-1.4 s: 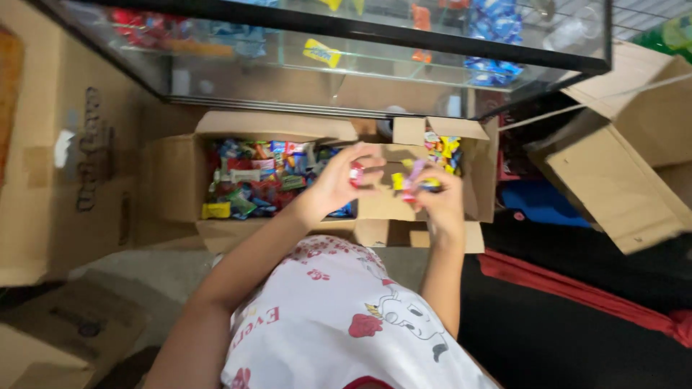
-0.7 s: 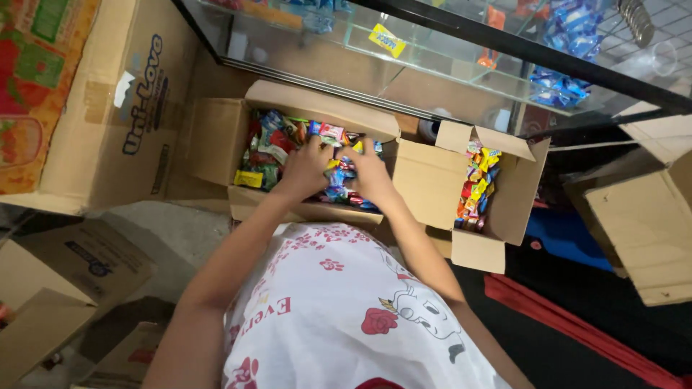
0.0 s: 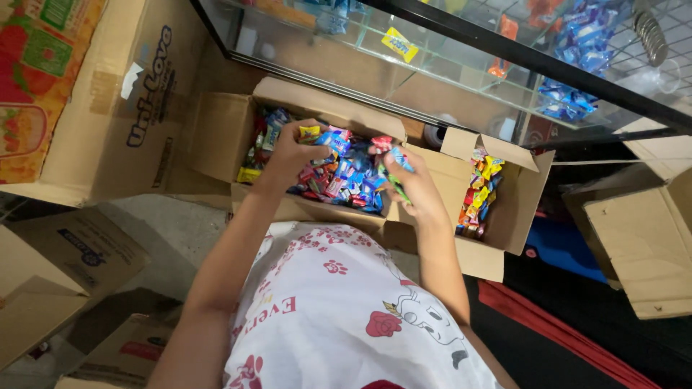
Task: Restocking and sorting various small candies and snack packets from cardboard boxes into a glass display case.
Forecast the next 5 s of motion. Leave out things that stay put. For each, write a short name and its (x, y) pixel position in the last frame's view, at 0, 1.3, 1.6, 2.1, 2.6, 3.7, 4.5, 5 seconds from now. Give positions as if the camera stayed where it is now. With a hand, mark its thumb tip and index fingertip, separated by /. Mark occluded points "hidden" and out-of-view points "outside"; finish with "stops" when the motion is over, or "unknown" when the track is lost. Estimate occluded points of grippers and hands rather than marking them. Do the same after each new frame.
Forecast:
handful of yellow, pink and red candies: (314, 146) (327, 156) (341, 141) outside outside outside (561, 148) (524, 155)
handful of blue and green candies: (395, 168) (394, 158) (471, 129) outside outside outside (601, 158) (600, 182)
red and white candy: (382, 143) (381, 132) (459, 93) outside hidden hidden hidden hidden
left hand: (328, 151)/(326, 136) (345, 159)/(342, 139) (356, 150)/(353, 122) outside outside outside (592, 117)/(590, 113) (550, 140)/(560, 135)
right hand: (386, 155)/(374, 152) (389, 140)/(390, 137) (475, 105)/(478, 102) outside outside outside (620, 127)/(618, 123) (635, 161)/(628, 141)

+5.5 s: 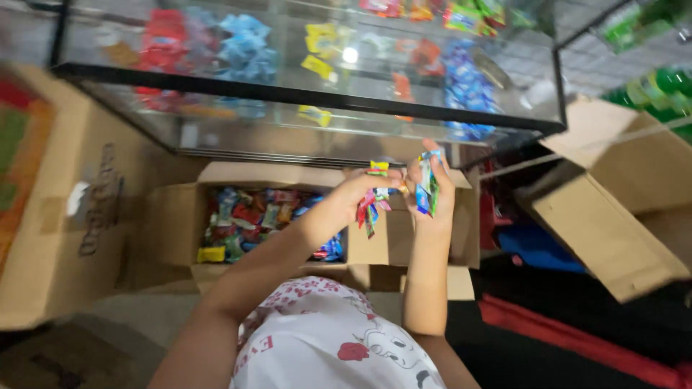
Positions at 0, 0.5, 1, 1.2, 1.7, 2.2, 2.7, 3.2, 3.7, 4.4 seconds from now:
handful of yellow, pink and red candies: (373, 200) (347, 201) (305, 190) (294, 190) (298, 193) (306, 201) (344, 194) (320, 182) (340, 7) outside
handful of blue and green candies: (427, 182) (402, 173) (377, 176) (364, 180) (365, 180) (416, 189) (438, 182) (369, 191) outside outside
orange and white candy: hidden (375, 180) (331, 172) (321, 173) (324, 177) (333, 193) (376, 185) (347, 177) outside hidden
left hand: (394, 181)/(400, 175) (357, 179)/(364, 172) (311, 175)/(315, 165) (302, 176)/(305, 167) (306, 188)/(305, 175) (314, 194)/(318, 186) (357, 184)/(363, 175) (338, 176)/(342, 165) outside outside
right hand: (438, 158)/(426, 141) (408, 144)/(403, 130) (383, 156)/(374, 145) (363, 160)/(357, 151) (363, 158)/(355, 152) (415, 166)/(411, 155) (467, 157)/(441, 151) (360, 171)/(357, 166) outside outside

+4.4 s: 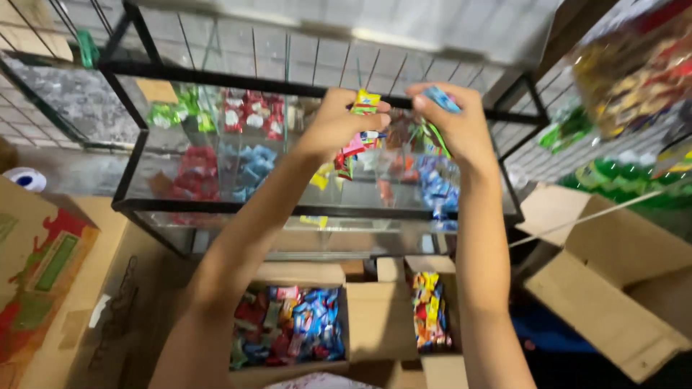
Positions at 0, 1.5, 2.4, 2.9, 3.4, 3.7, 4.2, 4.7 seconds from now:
cardboard box of mixed candies: (290, 322) (290, 322) (271, 337) (266, 338) (258, 346) (250, 356) (261, 349) (261, 349)
handful of yellow, pink and red candies: (360, 132) (262, 345) hidden hidden hidden hidden hidden hidden
handful of blue and green candies: (435, 119) (304, 348) hidden hidden hidden hidden hidden hidden
left hand: (385, 127)/(385, 115) (274, 338)/(274, 333) (309, 315)/(291, 284) (298, 339)/(303, 319) (282, 350)/(281, 345) (279, 340)/(278, 345) (277, 320)/(274, 299) (297, 357)/(290, 329)
right hand: (414, 104)/(409, 97) (330, 309)/(313, 302) (331, 323)/(336, 318) (358, 335)/(338, 324) (311, 287)/(309, 274) (317, 283)/(311, 279) (295, 361)/(289, 321) (305, 343)/(301, 333)

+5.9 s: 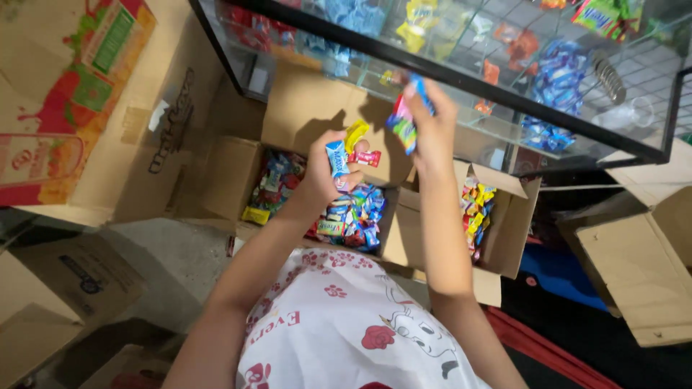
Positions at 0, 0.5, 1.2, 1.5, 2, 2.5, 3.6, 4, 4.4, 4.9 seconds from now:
handful of blue, yellow and purple candies: (347, 155) (395, 94) (376, 101) (345, 107) (327, 68) (343, 85) (480, 148) (482, 149) (441, 132) (387, 65)
handful of blue and pink candies: (408, 113) (431, 118) (403, 117) (380, 119) (378, 103) (389, 111) (549, 159) (532, 167) (462, 161) (433, 133)
green V-Fresh gum packet: hidden hidden hidden hidden hidden (335, 59) (501, 141) (505, 141) (461, 122) (430, 95)
left hand: (340, 131)/(357, 135) (393, 53)/(409, 69) (366, 68)/(383, 71) (331, 73)/(356, 69) (331, 41)/(326, 48) (356, 67)/(348, 56) (502, 139)/(497, 145) (498, 144)/(497, 147) (456, 130)/(436, 128) (411, 69)/(403, 40)
right hand: (409, 87)/(407, 76) (441, 90)/(428, 81) (411, 97)/(398, 86) (387, 99)/(374, 92) (385, 81)/(370, 73) (396, 94)/(384, 82) (571, 137)/(567, 134) (557, 144)/(551, 139) (469, 135)/(465, 133) (441, 104)/(435, 100)

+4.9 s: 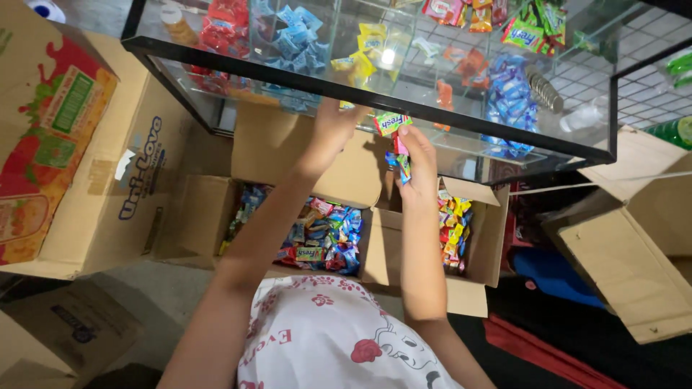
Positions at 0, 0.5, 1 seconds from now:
handful of blue, yellow and purple candies: (348, 99) (366, 139) (372, 173)
green V-Fresh gum packet: (393, 122) (394, 125) (385, 136)
left hand: (370, 102)/(359, 75) (359, 147)/(375, 83) (358, 147)/(374, 147)
right hand: (403, 130)/(398, 126) (404, 135)/(398, 136) (389, 147)/(391, 146)

